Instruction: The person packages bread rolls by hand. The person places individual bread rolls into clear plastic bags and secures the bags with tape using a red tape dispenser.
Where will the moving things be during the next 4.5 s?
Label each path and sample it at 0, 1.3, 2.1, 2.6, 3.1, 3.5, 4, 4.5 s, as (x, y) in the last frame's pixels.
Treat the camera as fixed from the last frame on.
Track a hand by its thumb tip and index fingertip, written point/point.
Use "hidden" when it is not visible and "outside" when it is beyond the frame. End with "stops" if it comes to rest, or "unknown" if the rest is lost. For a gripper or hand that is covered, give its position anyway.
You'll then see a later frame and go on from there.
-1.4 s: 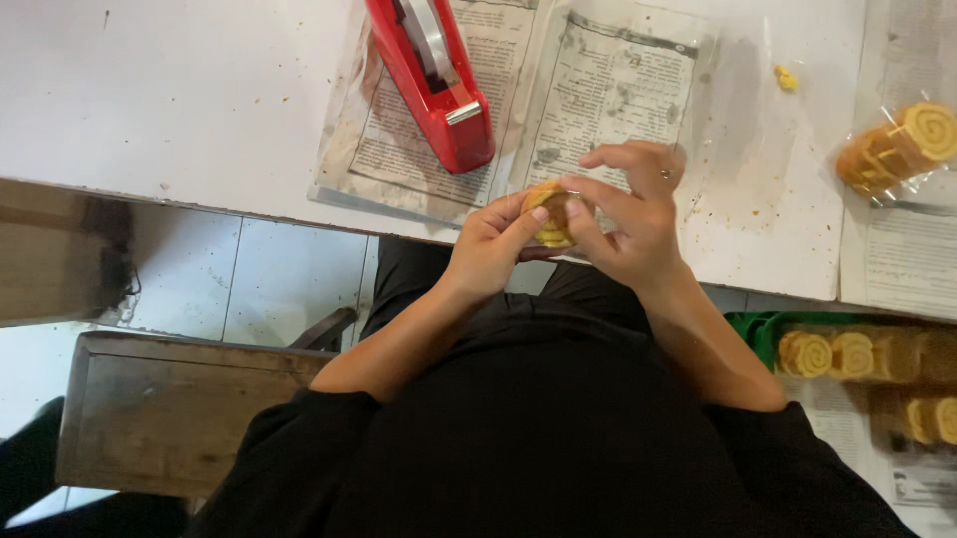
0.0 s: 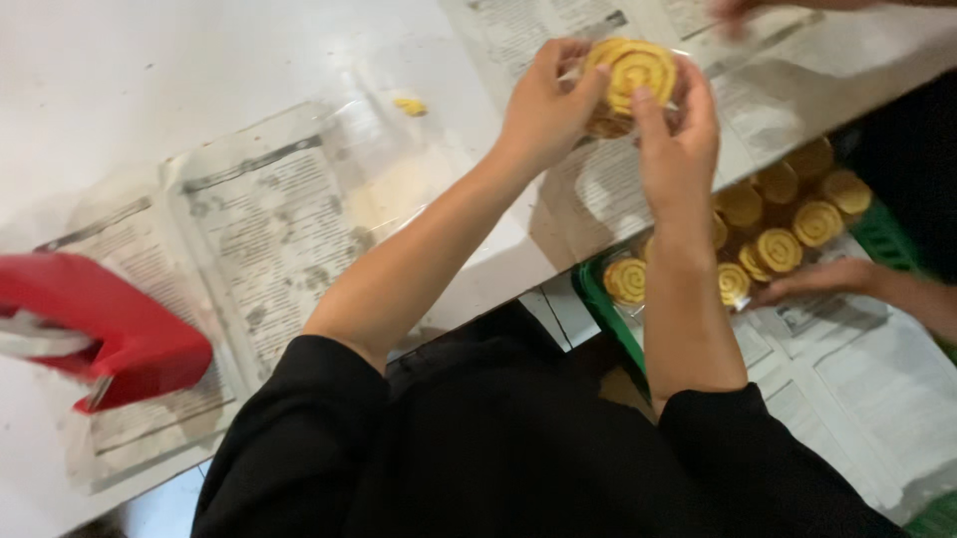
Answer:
stack of wrapped cake slices: (616, 108) (877, 213) hidden hidden hidden hidden hidden hidden
stack of yellow swirl cake slices: hidden outside (293, 227) (271, 210) stops
stack of yellow swirl cake slices: hidden outside hidden hidden outside outside (274, 263) (179, 322)
left hand: (601, 74)/(588, 55) outside (222, 282)/(266, 233) (475, 42)/(484, 22) outside outside (288, 310)/(275, 253) (236, 325)/(245, 282)
right hand: (642, 94)/(668, 65) outside (351, 264)/(319, 203) (542, 55)/(551, 9) outside outside (383, 288)/(365, 203) (358, 276)/(324, 239)

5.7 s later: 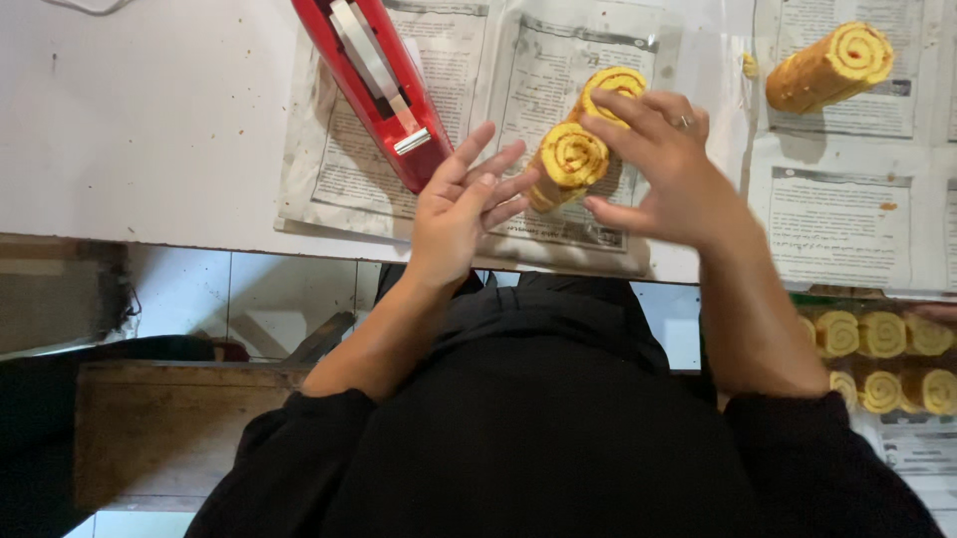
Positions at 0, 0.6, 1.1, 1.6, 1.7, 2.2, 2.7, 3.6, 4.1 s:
yellow swirl cake slice: hidden (592, 134) (532, 163) (541, 185) (548, 188) (544, 184) (537, 183) (530, 192) (515, 178)
clear plastic wrapper: (493, 182) (489, 183) (523, 183) (550, 190) (553, 188) (545, 181) (541, 191) (529, 198) (518, 184)
left hand: (494, 179)/(492, 129) (490, 183)/(486, 127) (494, 193)/(508, 148) (500, 202)/(506, 161) (508, 206)/(514, 166) (510, 202)/(518, 167) (512, 202)/(516, 168) (508, 191)/(514, 166) (498, 188)/(499, 156)
right hand: (585, 198)/(578, 133) (589, 185)/(576, 92) (523, 214)/(534, 115) (597, 130)/(560, 143) (579, 136)/(558, 122) (579, 165)/(586, 105) (572, 183)/(575, 96) (550, 210)/(544, 186) (557, 240)/(557, 201)

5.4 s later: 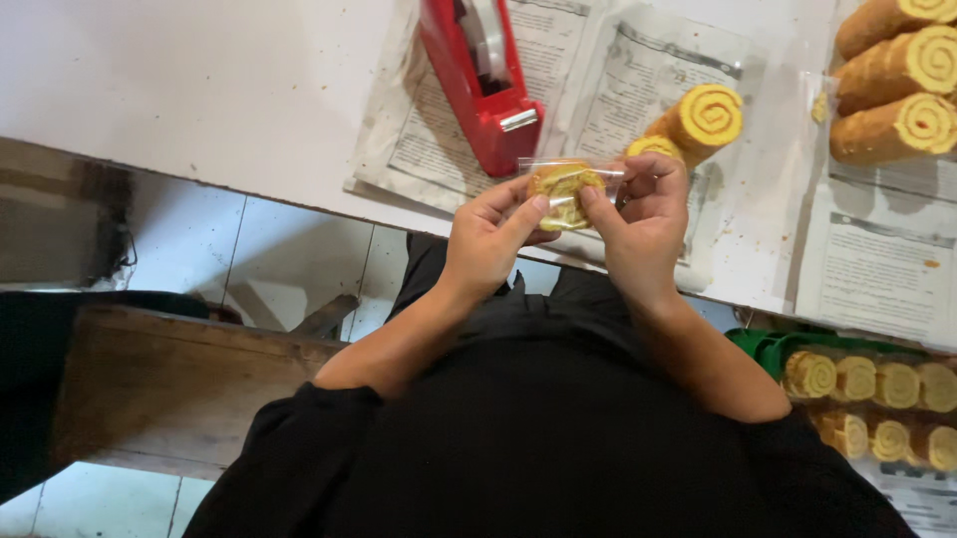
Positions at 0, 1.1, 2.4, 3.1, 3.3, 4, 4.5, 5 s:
yellow swirl cake slice: (565, 197) (471, 145) (675, 232) (709, 227) stops
yellow swirl cake slice: hidden hidden hidden hidden hidden (670, 164) (678, 166) (629, 188)
clear plastic wrapper: (568, 193) (471, 142) (675, 232) (709, 227) stops
clear plastic wrapper: hidden hidden hidden (764, 195) (769, 197) (591, 182) (566, 191) (607, 196)
left hand: (546, 198)/(543, 170) (440, 137)/(454, 124) (628, 227)/(627, 193) (616, 179)/(631, 157) (611, 179)/(625, 157) (579, 177)/(592, 148) (563, 183)/(573, 149) (596, 196)/(596, 159)
right hand: (585, 187)/(635, 165) (526, 139)/(534, 147) (704, 217)/(722, 195) (746, 180)/(756, 180) (779, 171)/(775, 172) (639, 193)/(706, 151) (659, 186)/(725, 149) (595, 226)/(688, 170)

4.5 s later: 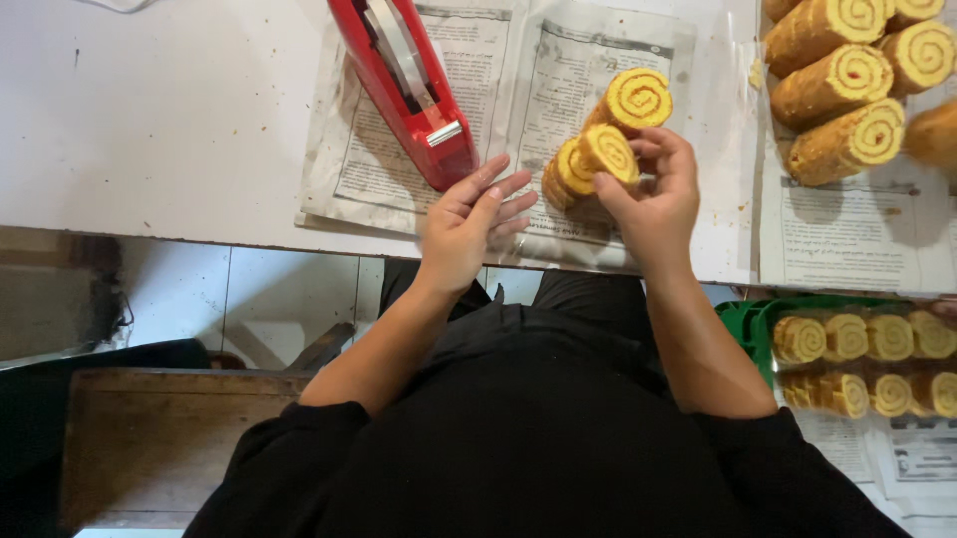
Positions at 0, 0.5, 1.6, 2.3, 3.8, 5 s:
yellow swirl cake slice: (606, 157) (557, 186) (554, 215) (539, 204) (436, 204) (522, 196)
clear plastic wrapper: (501, 197) (538, 197) (552, 221) (540, 203) (447, 202) (522, 193)
left hand: (496, 191)/(502, 155) (528, 199)/(525, 162) (538, 211)/(535, 179) (521, 213)/(514, 171) (396, 210)/(393, 179) (494, 200)/(485, 164)
right hand: (591, 179)/(648, 134) (529, 229)/(606, 161) (597, 203)/(578, 198) (558, 205)/(570, 206) (454, 159)/(471, 169) (558, 184)/(592, 133)

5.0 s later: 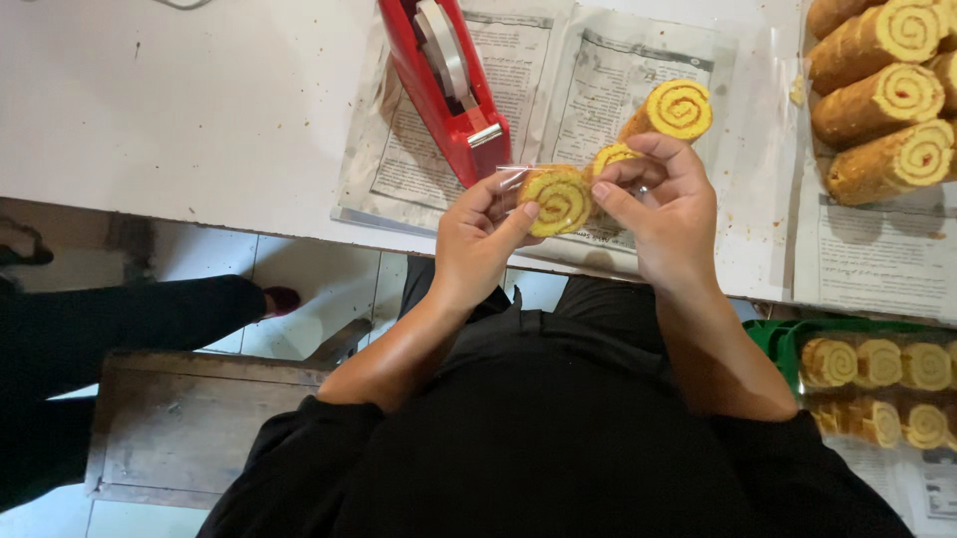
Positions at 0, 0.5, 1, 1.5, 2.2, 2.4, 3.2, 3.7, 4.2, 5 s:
yellow swirl cake slice: (556, 200) (566, 207) (562, 214) (556, 215) (557, 220) (563, 221) (717, 206) (692, 212) stops
clear plastic wrapper: (556, 197) (566, 204) (562, 211) (559, 215) (557, 220) (563, 221) (717, 206) (692, 212) stops
clear plastic wrapper: hidden hidden hidden hidden hidden hidden hidden (743, 190) (683, 184) (545, 195)
left hand: (531, 202)/(523, 167) (540, 207)/(537, 170) (539, 213)/(535, 180) (535, 211)/(530, 184) (545, 216)/(543, 185) (550, 220)/(548, 190) (592, 195)/(598, 168) (593, 196)/(601, 172) (598, 199)/(604, 163) (543, 174)/(553, 139)
right hand: (596, 190)/(633, 141) (601, 190)/(640, 140) (617, 174)/(643, 138) (626, 180)/(640, 172) (572, 200)/(578, 193) (583, 192)/(616, 150) (735, 207)/(768, 181) (731, 183)/(746, 173) (698, 202)/(701, 198) (674, 229)/(687, 195)

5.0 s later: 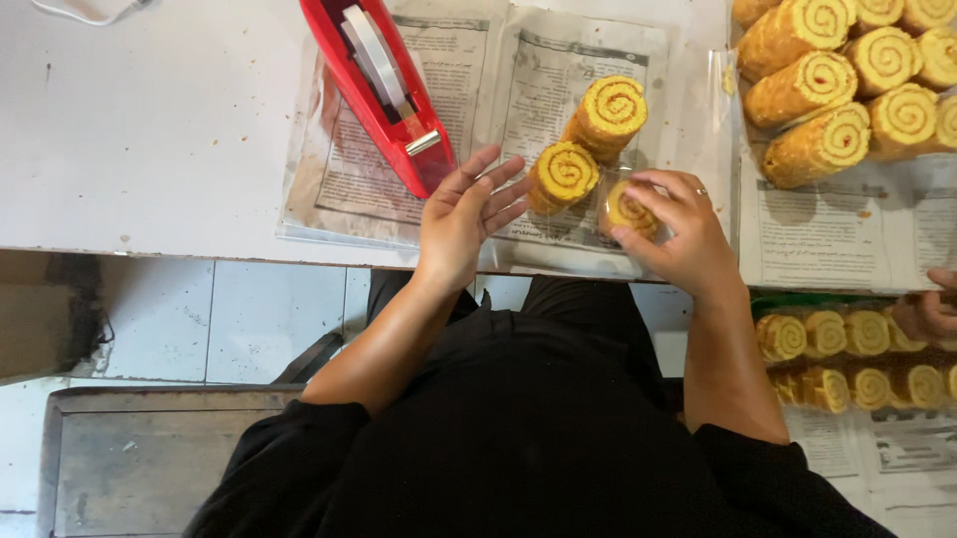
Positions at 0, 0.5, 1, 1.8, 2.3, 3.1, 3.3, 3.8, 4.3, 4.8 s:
yellow swirl cake slice: hidden hidden (564, 171) (516, 192) (539, 233) (518, 217) (519, 213) (525, 215) (435, 214) (391, 218)
clear plastic wrapper: (490, 202) (493, 209) (479, 215) (507, 208) (543, 242) (520, 226) (522, 218) (528, 214) (441, 212) (398, 218)
left hand: (486, 182)/(494, 146) (479, 190)/(493, 156) (458, 196)/(478, 162) (487, 204)/(500, 175) (492, 212)/(528, 201) (494, 209)/(509, 182) (497, 213)/(509, 175) (490, 221)/(511, 176) (410, 211)/(421, 182) (360, 220)/(376, 188)
right hand: (618, 227)/(628, 193) (674, 173)/(678, 166) (538, 200)/(593, 168) (493, 225)/(552, 178) (562, 165)/(553, 154) (564, 272)/(525, 270) (537, 265)/(538, 263) (542, 218)/(565, 228) (470, 170)/(487, 156) (411, 130)/(427, 138)

